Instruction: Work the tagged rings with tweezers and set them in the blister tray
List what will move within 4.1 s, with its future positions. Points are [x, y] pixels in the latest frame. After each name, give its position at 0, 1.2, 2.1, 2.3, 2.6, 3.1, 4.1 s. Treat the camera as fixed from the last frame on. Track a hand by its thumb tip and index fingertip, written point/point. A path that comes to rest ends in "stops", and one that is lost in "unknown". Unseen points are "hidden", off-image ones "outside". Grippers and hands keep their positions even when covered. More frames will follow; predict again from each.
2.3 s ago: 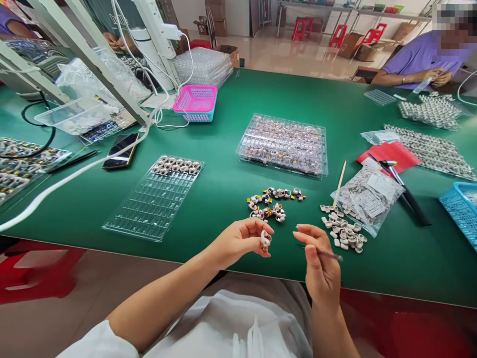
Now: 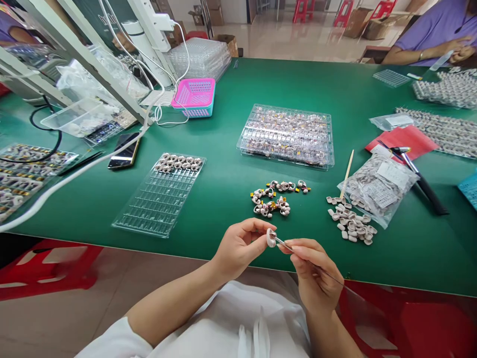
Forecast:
white tagged ring: [271, 238] [269, 236] [269, 228] [271, 229] [271, 232] [271, 240] [275, 244]
metal tweezers: [313, 264] [315, 264] [301, 253] [297, 249] [295, 246] [292, 235] [294, 234]
left hand: [276, 236]/[275, 232] [275, 234]/[273, 234] [276, 229]/[276, 223] [278, 231]/[279, 223] [278, 234]/[278, 225] [270, 240]/[280, 234] [270, 241]/[282, 236]
right hand: [296, 259]/[296, 253] [292, 256]/[291, 251] [281, 251]/[282, 240] [276, 246]/[281, 237] [280, 240]/[275, 238] [279, 241]/[279, 247] [282, 241]/[279, 248]

